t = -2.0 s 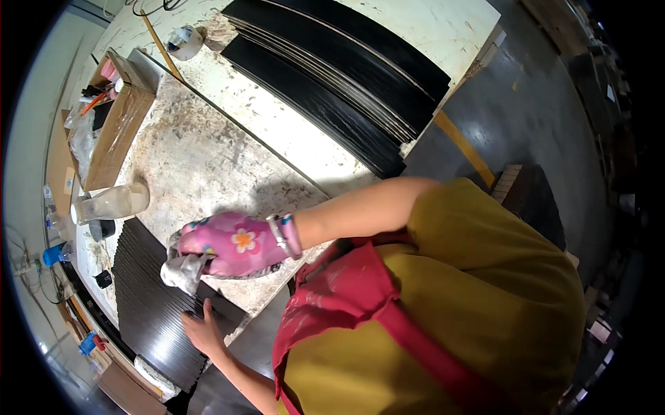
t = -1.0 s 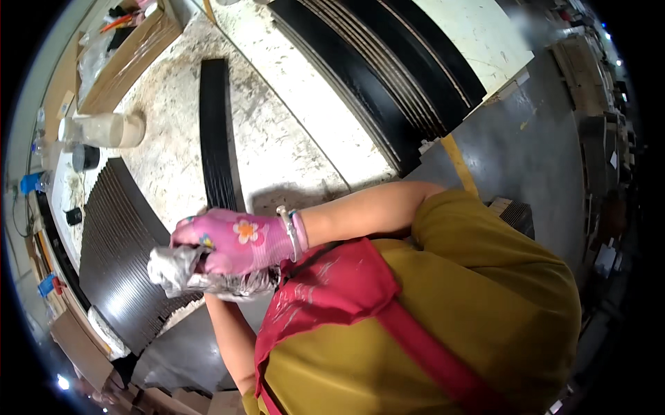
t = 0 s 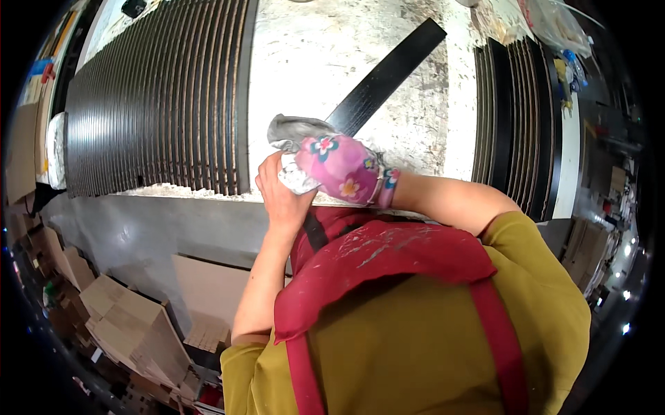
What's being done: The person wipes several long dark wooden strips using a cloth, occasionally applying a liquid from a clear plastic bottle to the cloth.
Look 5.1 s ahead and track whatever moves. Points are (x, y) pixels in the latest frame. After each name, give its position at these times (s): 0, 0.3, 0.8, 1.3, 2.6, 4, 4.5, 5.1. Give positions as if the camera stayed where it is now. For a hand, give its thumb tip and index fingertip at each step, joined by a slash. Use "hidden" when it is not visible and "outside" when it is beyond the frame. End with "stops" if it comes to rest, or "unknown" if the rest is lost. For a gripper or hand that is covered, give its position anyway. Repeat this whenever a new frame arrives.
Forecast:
stained white cloth: (294, 150) (298, 151) (302, 144) (327, 146) (425, 98) (396, 57) (452, 86) (321, 141)
long dark wooden strip: (366, 99) (366, 100) (367, 97) (371, 91) (383, 90) (383, 90) (383, 90) (366, 95)
left hand: (319, 178)/(293, 151) (317, 178)/(300, 150) (315, 181)/(292, 156) (315, 182)/(292, 153) outside outside (319, 129)/(288, 79) (321, 174)/(273, 140)
right hand: (328, 139)/(318, 118) (324, 163)/(310, 151) (327, 134)/(316, 117) (329, 148)/(317, 137) (461, 104)/(435, 78) (427, 55)/(410, 42) (481, 87)/(464, 72) (334, 136)/(324, 127)

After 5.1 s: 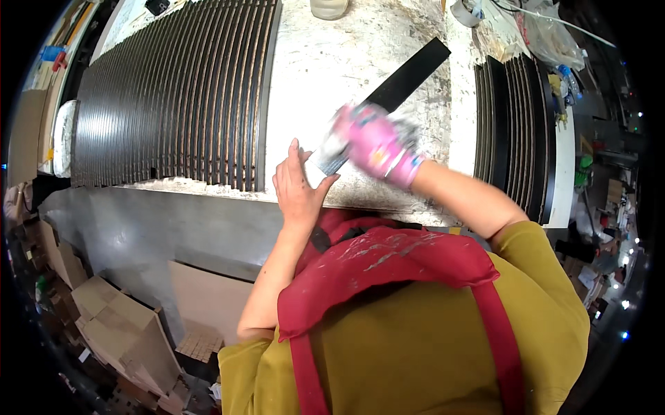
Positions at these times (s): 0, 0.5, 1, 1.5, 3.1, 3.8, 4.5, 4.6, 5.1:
stained white cloth: (335, 145) (352, 115) (370, 99) (395, 67) (377, 50) (337, 115) (435, 207) (456, 212) (465, 197)
long dark wooden strip: (378, 105) (374, 105) (381, 104) (382, 105) (358, 112) (358, 100) (464, 104) (478, 116) (487, 141)
left hand: (332, 178)/(291, 141) (335, 176)/(300, 139) (329, 182)/(313, 151) (329, 185)/(312, 154) (293, 193)/(318, 194) (295, 170)/(325, 170) (428, 144)/(440, 156) (453, 184)/(450, 159) (410, 149)/(413, 128)
right hand: (347, 141)/(338, 132) (364, 126)/(360, 110) (384, 99)/(381, 95) (394, 84)/(395, 76) (377, 69)/(374, 59) (341, 130)/(337, 109) (438, 227)/(443, 189) (450, 230)/(465, 203) (464, 213)/(471, 184)

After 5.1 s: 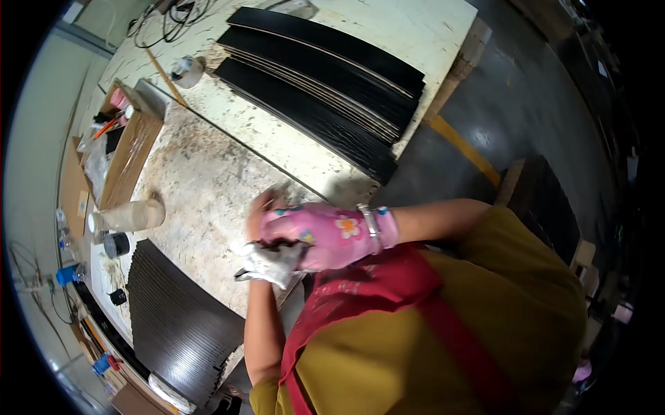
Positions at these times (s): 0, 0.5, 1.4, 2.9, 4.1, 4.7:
stained white cloth: (270, 264) (232, 247) (258, 294) (187, 174) (191, 184) (262, 313)
long dark wooden strip: (187, 290) (190, 295) (221, 238) (228, 232) (228, 231) (225, 240)
left hand: (279, 208)/(266, 191) (208, 317)/(200, 320) (278, 285)/(252, 294) (283, 291)/(258, 299) (284, 296)/(258, 303) (262, 309)/(271, 294)
right hand: (289, 266)/(266, 247) (241, 259)/(232, 242) (259, 294)/(253, 293) (198, 175)/(191, 167) (193, 183)/(189, 179) (256, 290)/(246, 291)

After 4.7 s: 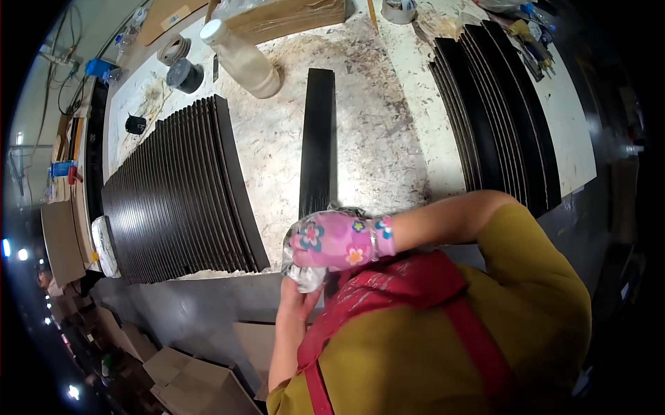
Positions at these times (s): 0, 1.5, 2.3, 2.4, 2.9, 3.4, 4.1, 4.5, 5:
stained white cloth: (303, 265) (289, 147) (382, 109) (411, 121) (461, 253) (476, 248) (385, 187) (412, 180) (295, 211)
long dark wooden strip: (317, 171) (303, 198) (300, 197) (310, 190) (397, 108) (420, 113) (462, 141) stops
long dark wooden strip: (238, 185) (238, 185) (238, 185) (238, 185) (238, 185) (238, 185) (223, 186) (280, 196) (324, 163)
left hand: (294, 256)/(310, 249) (287, 274)/(306, 267) (284, 254)/(314, 260) (292, 247)/(327, 253) (406, 168)/(396, 150) (436, 170)/(429, 145) (237, 220)/(210, 205) (271, 241)/(271, 233) (314, 247)/(275, 231)
right hand: (314, 240)/(304, 233) (297, 156)/(290, 146) (369, 90)/(367, 82) (403, 105)/(398, 98) (459, 268)/(463, 242) (472, 269)/(477, 232) (385, 196)/(379, 173) (404, 160)/(396, 153) (301, 209)/(301, 204)

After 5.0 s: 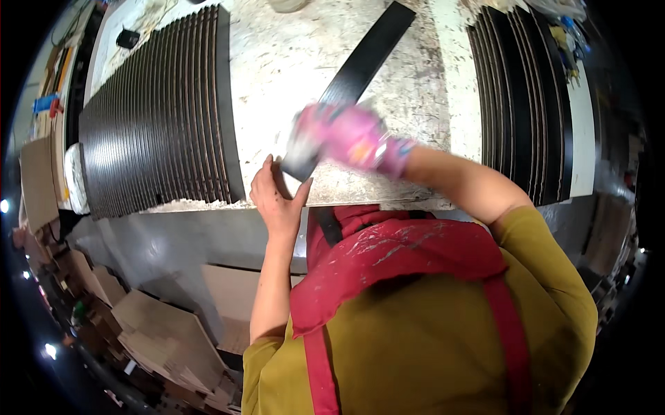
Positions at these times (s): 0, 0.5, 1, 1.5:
stained white cloth: (299, 137) (322, 92) (387, 19) outside
left hand: (310, 184)/(270, 157) (304, 190)/(281, 163) stops
right hand: (307, 136)/(307, 130) (326, 90)/(330, 87) (397, 34)/(399, 10) (418, 3)/outside

